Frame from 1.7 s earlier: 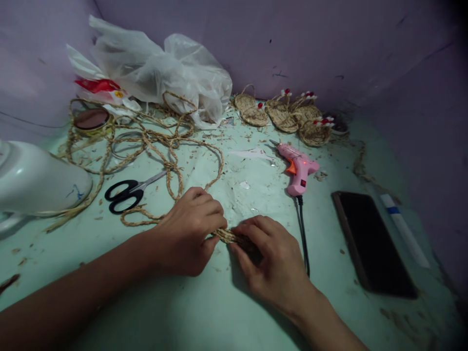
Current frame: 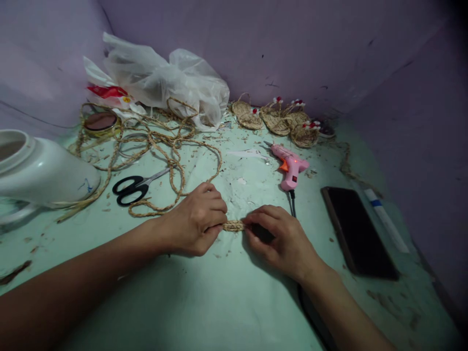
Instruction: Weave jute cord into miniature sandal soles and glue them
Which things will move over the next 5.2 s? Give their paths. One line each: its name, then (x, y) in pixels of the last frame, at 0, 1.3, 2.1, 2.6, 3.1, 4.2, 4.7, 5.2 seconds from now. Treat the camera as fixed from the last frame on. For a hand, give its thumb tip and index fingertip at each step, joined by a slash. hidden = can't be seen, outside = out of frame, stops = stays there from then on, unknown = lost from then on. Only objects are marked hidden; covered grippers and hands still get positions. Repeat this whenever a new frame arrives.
braided jute cord sole: (233, 225) (228, 229) (227, 232) (226, 232) (229, 226) (254, 224) (249, 227) (245, 233)
left hand: (221, 225)/(229, 229) (218, 216)/(224, 216) (212, 223)/(215, 227) (215, 225)/(215, 233) (206, 223)/(209, 220) (208, 179)/(175, 200) (226, 220)/(221, 228) (221, 222)/(228, 227)
right hand: (251, 231)/(242, 225) (238, 241)/(239, 221) (234, 241)/(233, 230) (233, 236)/(230, 234) (247, 238)/(243, 236) (258, 236)/(255, 235) (254, 239)/(251, 238) (251, 243)/(248, 240)

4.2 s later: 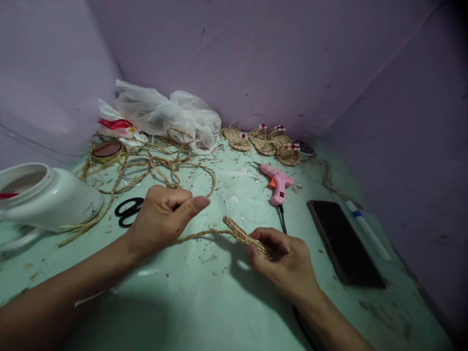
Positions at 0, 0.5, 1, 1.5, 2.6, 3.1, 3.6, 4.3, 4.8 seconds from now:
braided jute cord sole: (246, 239) (242, 242) (239, 248) (229, 247) (235, 246) (237, 248) (241, 245) stops
left hand: (204, 199)/(175, 219) (221, 236)/(216, 244) (217, 239)/(224, 243) (226, 249)/(230, 245) (230, 247)/(230, 257) (232, 248)/(232, 257) (229, 249)/(232, 261) (230, 249)/(234, 255) (230, 250)/(235, 252)
right hand: (251, 250)/(248, 250) (247, 253)/(245, 253) (244, 257)/(242, 255) (230, 251)/(229, 246) (241, 250)/(234, 252) (244, 254)/(239, 248) (251, 243)/(244, 240) (253, 253)/(249, 242) (254, 253)/(249, 242)

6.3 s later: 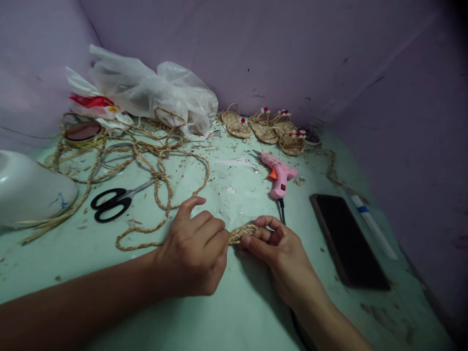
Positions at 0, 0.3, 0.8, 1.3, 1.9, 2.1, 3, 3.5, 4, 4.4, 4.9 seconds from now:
braided jute cord sole: (240, 234) (239, 234) (233, 232) (232, 231) (226, 228) (225, 228) (216, 229) (220, 229) (227, 227) stops
pink hot glue gun: (279, 172) (279, 172) (279, 172) (279, 169) (293, 201) (287, 206) stops
left hand: (225, 242)/(229, 242) (224, 240)/(230, 239) (223, 235)/(226, 236) (222, 236)/(226, 236) (220, 240)/(221, 231) (209, 226)/(214, 217) (195, 226)/(201, 232) (194, 228)/(202, 228) (192, 230)/(203, 236) (181, 235)/(203, 238) (180, 236)/(200, 240)
right hand: (241, 237)/(256, 225) (242, 236)/(257, 224) (266, 224)/(270, 212) (273, 185)/(280, 186) (284, 215)/(287, 214) (293, 218)/(296, 216) (237, 251)/(226, 253) (242, 237)/(247, 236) (251, 228)/(246, 220) (256, 225)/(252, 223) (266, 227)/(256, 224)

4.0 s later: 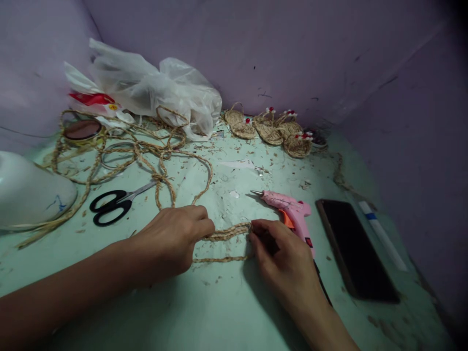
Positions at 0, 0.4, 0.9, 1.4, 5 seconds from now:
braided jute cord sole: (230, 233) (231, 233) (232, 236) (218, 243) (209, 238)
pink hot glue gun: (292, 211) (292, 211) (292, 211) (292, 211) (268, 256)
left hand: (193, 235)/(205, 241) (182, 241)/(205, 243) (181, 241)/(202, 245) (197, 237)/(199, 242) (195, 238)/(205, 239)
right hand: (255, 235)/(250, 226) (261, 232)/(256, 229) (271, 234)/(261, 231) (239, 253)/(235, 251) (271, 282)/(265, 257)

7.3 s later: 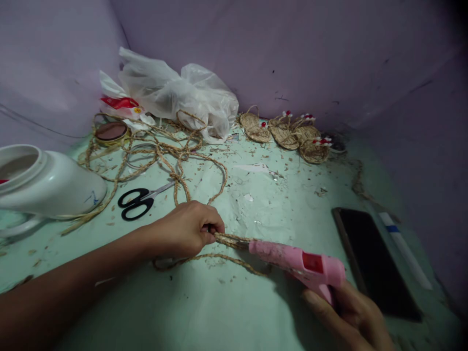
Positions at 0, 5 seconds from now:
pink hot glue gun: (301, 265) (328, 276)
right hand: (302, 290)/(297, 286) (324, 305)/(329, 309)

